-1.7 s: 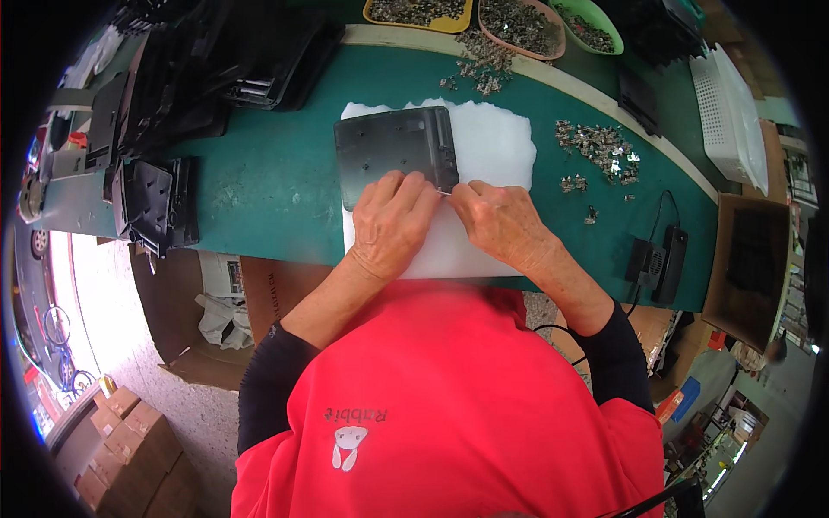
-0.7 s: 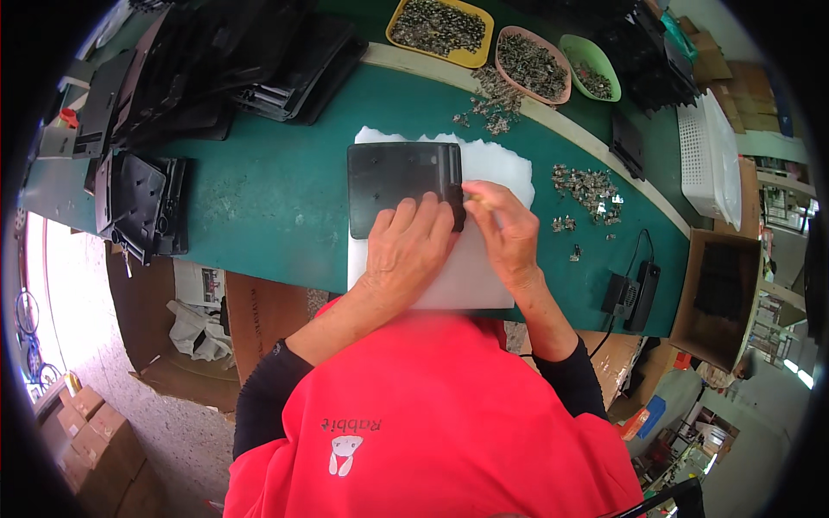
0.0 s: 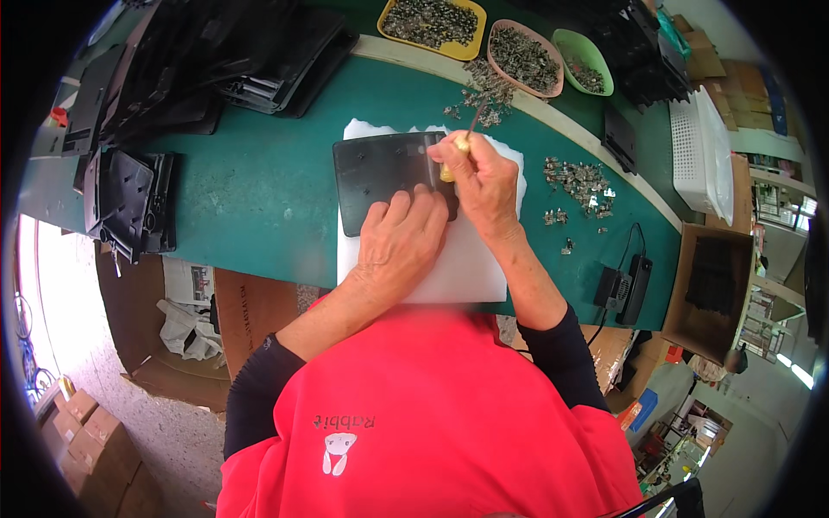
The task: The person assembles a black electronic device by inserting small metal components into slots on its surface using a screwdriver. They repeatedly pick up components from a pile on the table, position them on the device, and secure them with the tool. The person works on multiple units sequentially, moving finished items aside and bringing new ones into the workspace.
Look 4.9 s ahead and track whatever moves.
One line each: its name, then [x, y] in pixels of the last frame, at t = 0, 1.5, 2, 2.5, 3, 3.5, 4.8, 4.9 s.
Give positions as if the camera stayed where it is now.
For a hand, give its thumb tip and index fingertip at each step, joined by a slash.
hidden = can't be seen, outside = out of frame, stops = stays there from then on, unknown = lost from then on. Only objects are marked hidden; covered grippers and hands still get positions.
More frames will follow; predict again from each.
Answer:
black plastic device panel: [392, 180] [389, 181] [394, 178] [386, 173] [492, 134] [641, 151] [615, 144] [620, 148]
yellow-handled screwdriver: [457, 153] [433, 137] [478, 124] [555, 153] [601, 175] [630, 192] hidden hidden
left hand: [433, 222]/[435, 202] [445, 222]/[439, 194] [448, 215]/[444, 170] [431, 221]/[437, 178] [495, 246]/[533, 234] [477, 225]/[502, 210] [313, 130]/[307, 119] [220, 169]/[207, 160]
right hand: [437, 148]/[441, 146] [426, 136]/[428, 132] [455, 124]/[454, 121] [492, 140]/[476, 148] [535, 179]/[521, 192] [651, 165]/[642, 175] [624, 120]/[624, 119] [630, 126]/[630, 124]

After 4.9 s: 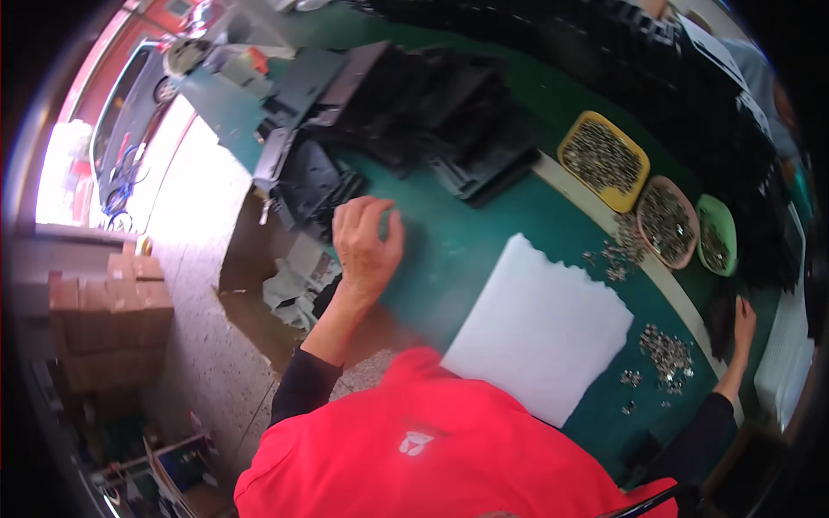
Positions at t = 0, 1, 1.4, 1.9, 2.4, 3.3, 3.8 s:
yellow-handled screwdriver: hidden [693, 378] [695, 368] [612, 363] [591, 358] [608, 347] [609, 348]
black plastic device panel: hidden [220, 156] [468, 307] [557, 296] [546, 313] [546, 347] [547, 349]
left hand: [392, 215]/[384, 204] [228, 178]/[221, 169] [454, 336]/[457, 329] [564, 325]/[577, 289] [566, 303]/[576, 266] [535, 322]/[537, 294] [536, 327]/[539, 299]
right hand: [739, 298]/[741, 296] [689, 368]/[691, 369] [689, 358]/[690, 362] [611, 360]/[616, 357] [599, 359]/[595, 359] [596, 326]/[593, 334] [595, 332]/[596, 340]

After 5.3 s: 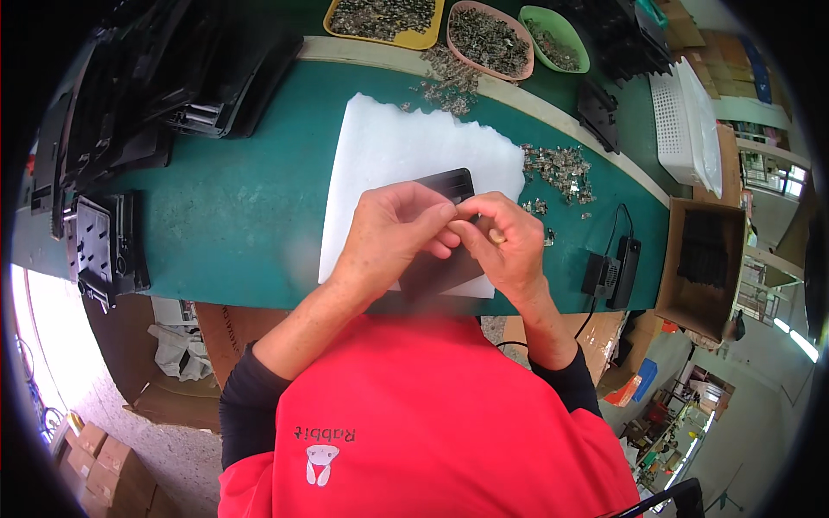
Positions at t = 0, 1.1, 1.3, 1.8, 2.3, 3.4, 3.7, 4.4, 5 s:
yellow-handled screwdriver: [496, 234] [499, 184] [496, 175] [490, 183] [494, 190] [486, 188] [487, 184] [501, 196] [481, 200]
small metal contact clip: [457, 206] [473, 193] [473, 189] [469, 187] hidden hidden hidden hidden [451, 190]
left hand: [452, 206]/[452, 212] [444, 220]/[444, 170] [442, 223]/[442, 172] [443, 224]/[442, 172] [441, 224]/[439, 172] [443, 223]/[440, 173] [444, 221]/[439, 171] [442, 218]/[438, 171] [414, 201]/[433, 191]
right hand: [459, 217]/[459, 210] [480, 189]/[485, 193] [482, 190]/[487, 187] [474, 186]/[487, 189] [474, 185]/[484, 190] [472, 186]/[483, 188] [471, 185]/[482, 187] [473, 187]/[480, 184] [456, 197]/[461, 190]

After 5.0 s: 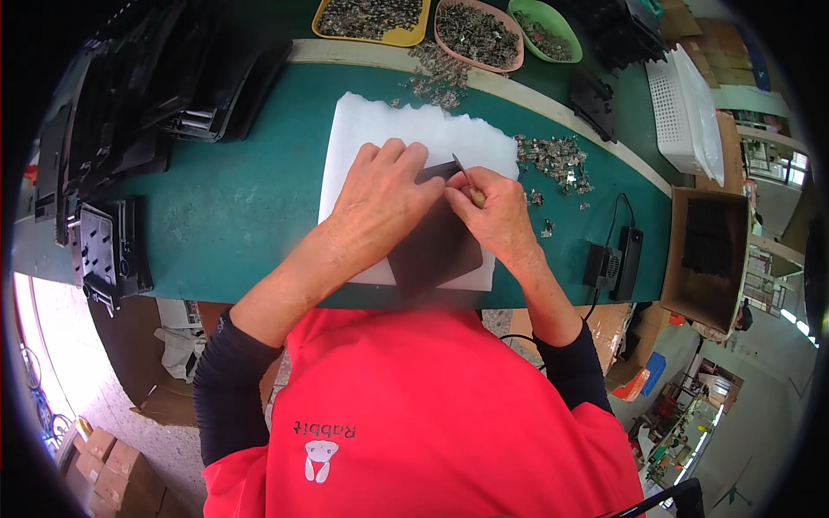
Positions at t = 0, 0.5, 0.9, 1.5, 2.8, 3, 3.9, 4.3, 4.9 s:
yellow-handled screwdriver: [475, 193] [482, 195] [508, 201] [496, 180] [489, 181] [487, 178] [481, 183] [459, 188] [411, 166]
black plastic device panel: [429, 231] [430, 232] [431, 234] [430, 228] [432, 228] [432, 228] [432, 228] [434, 231] [400, 222]
small metal contact clip: [446, 184] [448, 183] [461, 189] [468, 184] hidden hidden hidden hidden hidden
left hand: [407, 196]/[427, 186] [424, 179]/[419, 176] [450, 188]/[440, 191] [430, 231]/[430, 169] [432, 230]/[430, 170] [433, 231]/[429, 170] [434, 221]/[432, 161] [442, 214]/[433, 162] [381, 181]/[367, 155]
right hand: [450, 191]/[455, 184] [456, 191]/[458, 182] [467, 194]/[463, 197] [475, 183]/[476, 187] [470, 180]/[479, 184] [466, 179]/[477, 181] [489, 201]/[481, 181] [475, 223]/[468, 199] [438, 197]/[418, 161]

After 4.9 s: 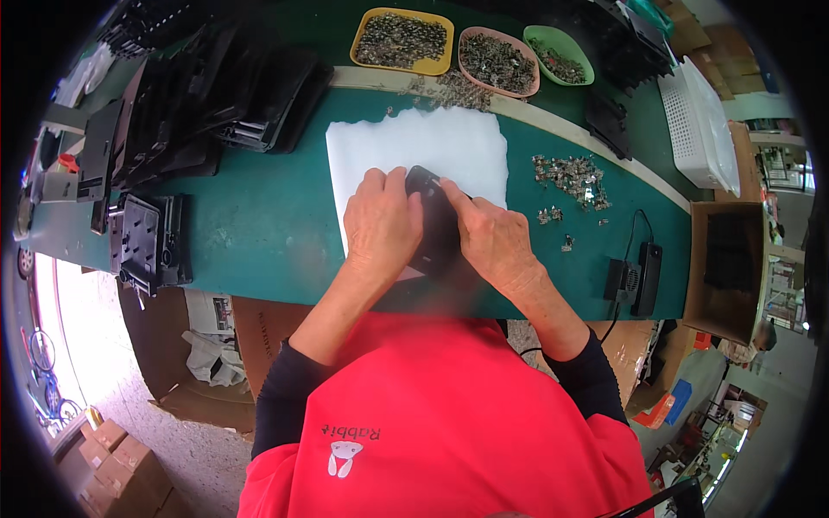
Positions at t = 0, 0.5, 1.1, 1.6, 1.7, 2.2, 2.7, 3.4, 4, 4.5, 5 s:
black plastic device panel: [430, 234] [433, 234] [434, 235] [435, 235] [436, 236] [438, 234] [439, 234] [442, 238] [443, 235] [451, 226] [446, 228]
left hand: [414, 196]/[401, 173] [419, 195]/[408, 170] [422, 198]/[413, 171] [424, 199]/[413, 171] [423, 200]/[413, 172] [421, 196]/[411, 171] [420, 194]/[410, 170] [428, 194]/[418, 173] [427, 195]/[421, 178] [429, 187]/[418, 175] [426, 190]/[414, 175]
right hand: [465, 212]/[447, 179] [468, 216]/[449, 180] [465, 210]/[450, 179] [473, 215]/[451, 176] [472, 218]/[449, 178] [476, 212]/[447, 172] [472, 206]/[445, 171] [459, 195]/[447, 178] [455, 186]/[452, 186] [463, 175]/[459, 182] [467, 194]/[452, 178]

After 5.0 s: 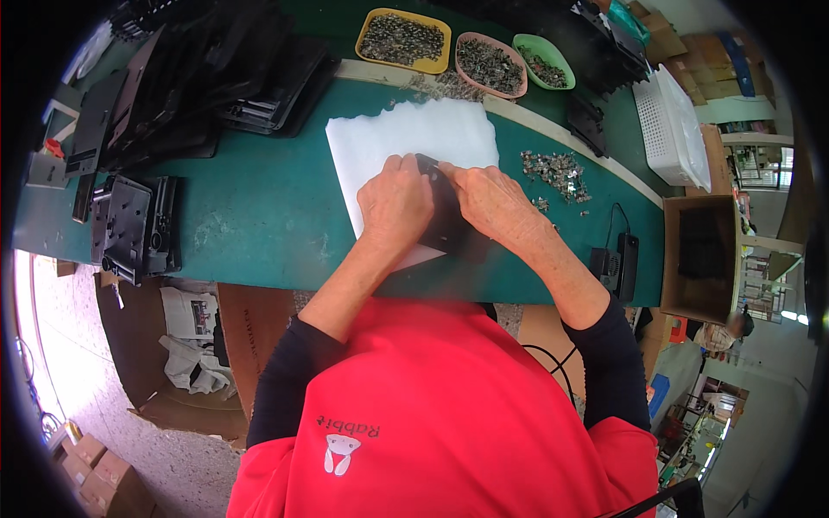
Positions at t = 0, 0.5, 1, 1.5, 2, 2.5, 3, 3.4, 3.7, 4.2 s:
yellow-handled screwdriver: [438, 166] [439, 166] [440, 165] [446, 170] [509, 130] [511, 117] [509, 139] [504, 182] [482, 203] [475, 220]
black plastic device panel: [442, 216] [442, 219] [444, 221] [441, 207] [414, 228] [385, 216] [373, 249] [395, 208] stops
small metal spring contact: hidden hidden hidden hidden hidden hidden hidden [467, 185] [445, 201] [445, 203]
left hand: [423, 180]/[411, 166] [425, 182]/[414, 164] [425, 184]/[417, 172] [416, 181]/[406, 162] [445, 202]/[461, 193] [463, 244]/[465, 203] [397, 293]/[377, 212] [413, 250]/[422, 176] stops
right hand: [463, 183]/[447, 169] [465, 186]/[447, 168] [456, 178]/[452, 174] [458, 180]/[453, 177] [491, 125]/[495, 121] [494, 109]/[498, 114] [491, 140]/[495, 138] [469, 190]/[466, 178] [455, 206]/[451, 197] [453, 212]/[453, 204]

